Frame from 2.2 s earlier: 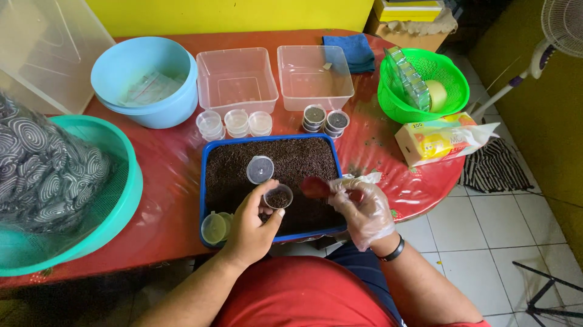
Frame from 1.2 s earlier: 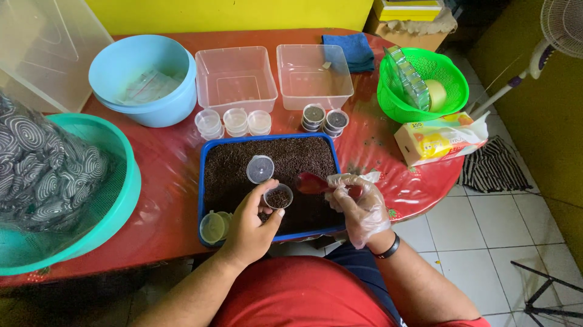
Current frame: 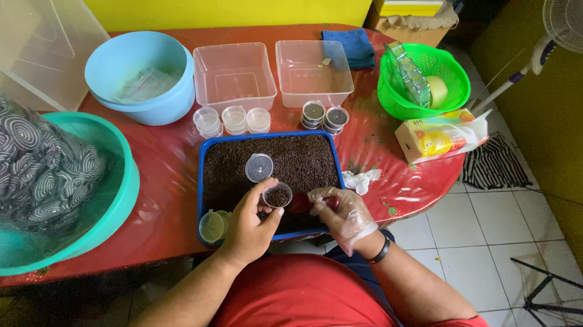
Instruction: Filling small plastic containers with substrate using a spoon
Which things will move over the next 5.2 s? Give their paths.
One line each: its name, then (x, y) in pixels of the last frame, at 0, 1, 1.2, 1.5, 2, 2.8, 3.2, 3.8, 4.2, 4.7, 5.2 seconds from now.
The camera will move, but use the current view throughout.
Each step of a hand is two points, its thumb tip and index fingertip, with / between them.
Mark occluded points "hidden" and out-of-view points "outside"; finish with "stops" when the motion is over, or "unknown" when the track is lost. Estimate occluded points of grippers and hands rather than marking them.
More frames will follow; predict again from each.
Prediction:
dark red plastic spoon: (308, 203) (319, 193) (313, 198) (309, 201) (311, 187) (309, 211) (311, 207) (326, 185) (315, 205) (323, 190) (322, 188)
right hand: (315, 201)/(309, 197) (330, 205)/(326, 196) (320, 205)/(315, 196) (318, 200)/(311, 194) (325, 194)/(318, 191) (317, 215)/(312, 209) (326, 207)/(320, 200) (340, 195)/(335, 189) (324, 212)/(319, 205) (338, 192)/(334, 188) (342, 195)/(335, 188)

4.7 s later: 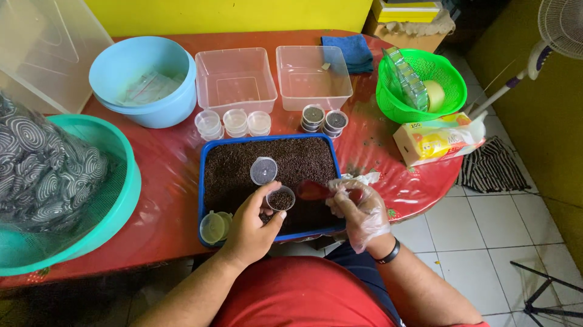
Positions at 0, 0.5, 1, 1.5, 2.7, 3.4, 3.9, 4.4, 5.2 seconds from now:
small clear plastic cup with hinged lid: (281, 198) (281, 200) (285, 212) (279, 198) stops
dark red plastic spoon: (322, 192) (322, 189) (310, 204) (323, 207) (310, 188) (329, 216) (323, 207) (325, 198) (328, 206)
right hand: (338, 194)/(333, 190) (341, 196)/(334, 189) (332, 205)/(325, 201) (335, 202)/(329, 199) (331, 195)/(322, 186) (341, 201)/(336, 202) (334, 198)/(330, 196) (340, 195)/(335, 190) (340, 199)/(334, 199)

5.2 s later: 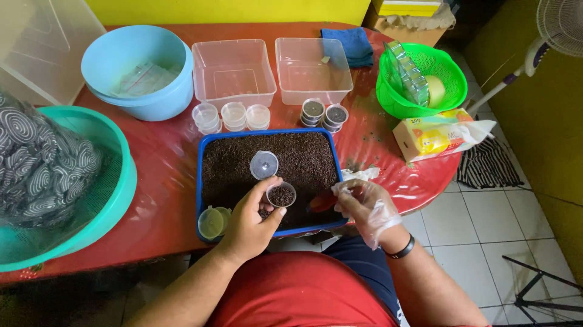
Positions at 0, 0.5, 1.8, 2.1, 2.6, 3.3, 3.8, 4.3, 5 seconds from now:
dark red plastic spoon: (328, 201) (320, 199) (326, 199) (315, 201) (314, 201) (309, 187) (312, 182) (311, 185) (310, 189)
left hand: (282, 209)/(277, 178) (283, 209)/(277, 178) (283, 210)/(276, 178) (282, 210)/(276, 178) (283, 210)/(276, 178) (281, 210)/(276, 179) (284, 211)/(271, 191) (280, 213)/(274, 179) (280, 211)/(274, 180)
right hand: (340, 194)/(334, 194) (327, 195)/(322, 193) (338, 197)/(334, 193) (325, 198)/(321, 194) (320, 196)/(314, 192) (330, 190)/(321, 186) (326, 187)/(319, 182) stops

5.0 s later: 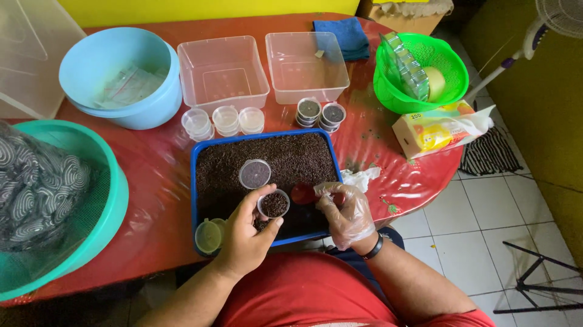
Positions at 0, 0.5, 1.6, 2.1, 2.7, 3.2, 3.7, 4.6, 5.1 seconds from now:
dark red plastic spoon: (310, 194) (313, 193) (317, 196) (311, 189) (312, 213) (312, 207) (298, 197) (306, 204) (299, 197)
right hand: (324, 196)/(318, 192) (330, 195)/(326, 190) (332, 192)/(322, 189) (337, 194)/(329, 188) (326, 215)/(317, 211) (330, 196)/(323, 195) (324, 205)/(316, 194) (316, 201)/(310, 197) (330, 203)/(314, 194)

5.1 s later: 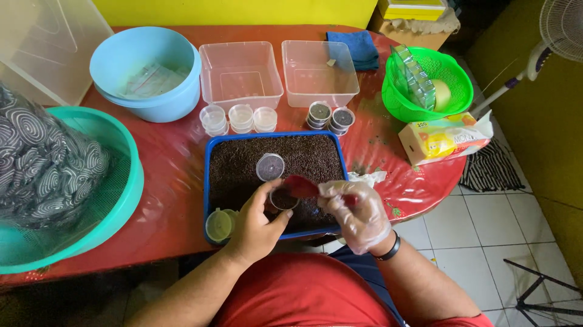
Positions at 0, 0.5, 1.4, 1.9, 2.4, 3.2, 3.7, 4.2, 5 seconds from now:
dark red plastic spoon: (310, 190) (309, 197) (324, 200) (310, 201) (318, 192) (325, 191) (326, 203) (314, 200) (314, 200)
right hand: (338, 198)/(324, 187) (334, 202)/(323, 194) (333, 200)/(331, 196) (319, 199)/(313, 195) (335, 189)/(328, 186) (341, 196)/(336, 191) (334, 211)/(332, 198) (314, 213)/(308, 184) (294, 232)/(284, 189)

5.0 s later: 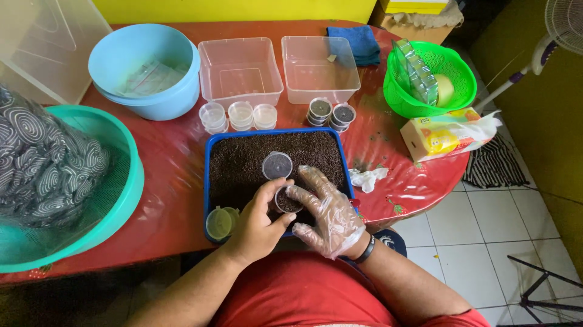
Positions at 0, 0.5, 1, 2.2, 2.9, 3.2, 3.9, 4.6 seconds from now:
right hand: (294, 230)/(284, 187) (294, 231)/(283, 188) (307, 220)/(297, 182) (302, 235)/(284, 202) (299, 231)/(281, 194) (319, 222)/(300, 196) (311, 228)/(294, 215) (307, 233)/(293, 211)

